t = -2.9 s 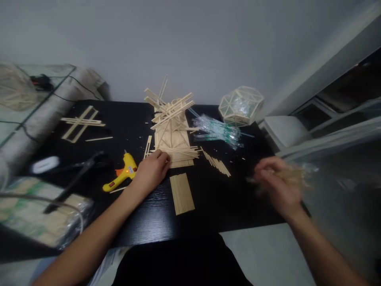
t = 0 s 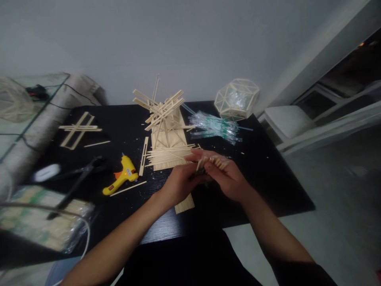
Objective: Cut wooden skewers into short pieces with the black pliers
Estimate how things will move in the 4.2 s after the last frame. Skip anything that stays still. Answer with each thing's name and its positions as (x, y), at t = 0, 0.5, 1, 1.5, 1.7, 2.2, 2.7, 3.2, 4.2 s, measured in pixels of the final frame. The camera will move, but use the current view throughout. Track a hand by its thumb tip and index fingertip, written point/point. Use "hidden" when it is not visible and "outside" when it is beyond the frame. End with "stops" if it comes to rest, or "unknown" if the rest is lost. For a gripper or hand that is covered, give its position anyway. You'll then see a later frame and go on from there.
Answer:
bundle of wooden skewers: (211, 164) (211, 168) (209, 174) (214, 179) (223, 178) (216, 184) (211, 185) (207, 191) (112, 163)
left hand: (208, 175)/(207, 177) (205, 177)/(209, 174) (209, 187)/(216, 180) (211, 197)/(215, 168) (214, 205)/(222, 160) (223, 199)/(227, 174) (225, 199)/(228, 185) (218, 204)/(226, 196) (79, 141)/(102, 149)
right hand: (204, 163)/(188, 161) (196, 170)/(186, 166) (195, 178)/(181, 177) (201, 178)/(192, 195) (209, 177)/(199, 191) (204, 187)/(200, 194) (200, 189)/(190, 185) (198, 197)/(185, 183) (216, 145)/(218, 152)

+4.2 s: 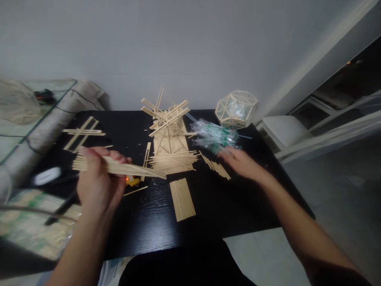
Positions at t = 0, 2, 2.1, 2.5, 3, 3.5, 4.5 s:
bundle of wooden skewers: (118, 168) (131, 193) (135, 192) (147, 180) (168, 165) (173, 163) (178, 165)
left hand: (88, 146)/(111, 154) (122, 166)/(117, 194) (127, 166)/(122, 194) (143, 161)/(142, 181) (161, 171)/(165, 165) (162, 168)/(164, 161) (160, 169)/(161, 168)

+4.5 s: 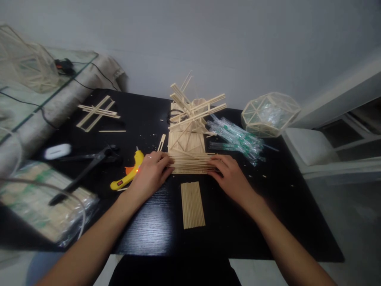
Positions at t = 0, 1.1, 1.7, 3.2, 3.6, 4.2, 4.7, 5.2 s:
single wooden skewer: hidden (191, 178) (192, 179) (188, 179) (188, 179) (192, 180) (199, 180) (221, 175)
thin wooden stick: (123, 189) (123, 189) (123, 189) (123, 189) (123, 189) (147, 191) (154, 198) (154, 198)
left hand: (173, 166)/(173, 165) (179, 173)/(168, 180) (176, 178)/(158, 183) (188, 200)/(170, 199) (159, 196)/(153, 203) (141, 194)/(139, 197) (145, 186)/(146, 187) (130, 177)/(131, 171)
right hand: (210, 168)/(207, 164) (205, 176)/(206, 180) (208, 175)/(227, 185) (213, 166)/(223, 183) (209, 173)/(222, 189) (211, 184)/(210, 184) (218, 183)/(217, 187) (222, 178)/(223, 178)

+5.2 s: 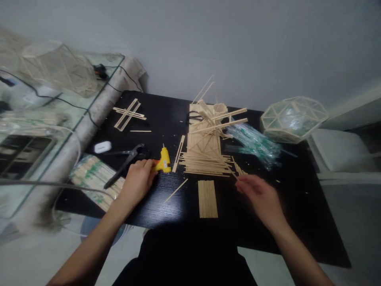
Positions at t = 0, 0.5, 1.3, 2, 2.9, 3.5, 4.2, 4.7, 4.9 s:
yellow hot glue gun: (161, 163) (166, 140) stops
black cutting pliers: (127, 161) (127, 161) (126, 156) (188, 159) (198, 159) (195, 166) (195, 170) (196, 173) (196, 174)
single wooden skewer: (236, 178) (227, 180) (240, 185) (215, 158) (219, 154) (215, 162) (215, 168) (215, 171) (216, 171)
left hand: (156, 171)/(157, 166) (163, 147)/(162, 143) (128, 163)/(124, 154) (186, 168)/(184, 162) (191, 169)/(188, 169) (189, 173)/(188, 174) (186, 181)/(187, 178) (188, 183)/(188, 183) (190, 183)/(189, 183)
right hand: (237, 181)/(237, 180) (246, 177)/(246, 178) (232, 166)/(227, 160) (212, 159)/(209, 158) (214, 153)/(213, 158) (211, 162)/(209, 168) (211, 166)/(213, 180) (211, 169)/(214, 182) (212, 170)/(215, 184)

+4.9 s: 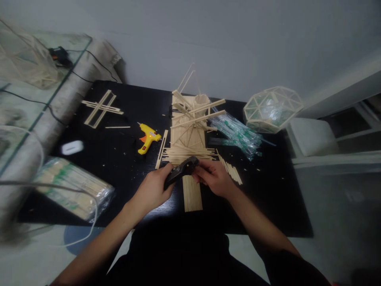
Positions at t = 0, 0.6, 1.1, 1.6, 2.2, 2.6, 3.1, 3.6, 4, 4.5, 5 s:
black cutting pliers: (178, 171) (179, 171) (180, 170) (180, 171) (179, 173) (169, 180) (170, 185) (169, 198) (174, 192) (179, 198) (180, 201)
single wooden skewer: (196, 167) (196, 167) (197, 164) (197, 165) (195, 169) (194, 164) (196, 169) (204, 176) (206, 176) (211, 177) (257, 152)
left hand: (172, 180)/(172, 180) (171, 181)/(173, 182) (175, 180)/(175, 180) (174, 181)/(175, 179) (180, 185)/(178, 188) (176, 190)/(180, 190) (172, 202)/(183, 196) (171, 212)/(182, 209) (174, 211)/(183, 208) (177, 219)/(187, 217) (174, 222)/(183, 220)
right hand: (192, 166)/(196, 180) (192, 165)/(191, 176) (191, 168)/(192, 170) (193, 168)/(192, 174) (192, 168)/(192, 177) (194, 168)/(189, 165) (185, 174)/(184, 162) (184, 184)/(189, 178) (187, 179)/(193, 174) (197, 188)/(203, 178) (247, 127)/(245, 131)

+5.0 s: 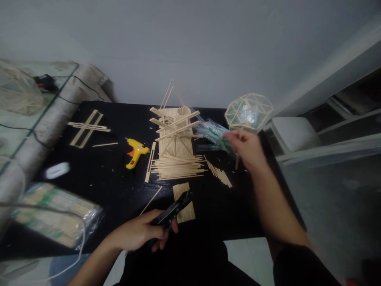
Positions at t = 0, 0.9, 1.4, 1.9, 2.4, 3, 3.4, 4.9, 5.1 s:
black cutting pliers: (170, 212) (154, 192) (160, 188) (159, 182) (165, 187) (167, 187) (167, 187) (174, 201) (174, 203)
single wooden skewer: (238, 155) (217, 178) (171, 201) (186, 189) (188, 184) (190, 184) (190, 184) (189, 194) (190, 199)
left hand: (165, 236)/(175, 232) (153, 202)/(150, 202) (172, 203)/(168, 205) (162, 191)/(159, 187) (162, 196)/(163, 187) (161, 199)/(162, 189) (161, 199)/(162, 193) (182, 209)/(180, 209) (184, 214)/(180, 216)
right hand: (225, 133)/(225, 136) (210, 163)/(208, 160) (170, 192)/(172, 192) (180, 181)/(178, 189) (181, 182)/(183, 195) (182, 183)/(186, 196) (182, 183)/(185, 196) (196, 177)/(184, 178) (197, 182)/(183, 180)

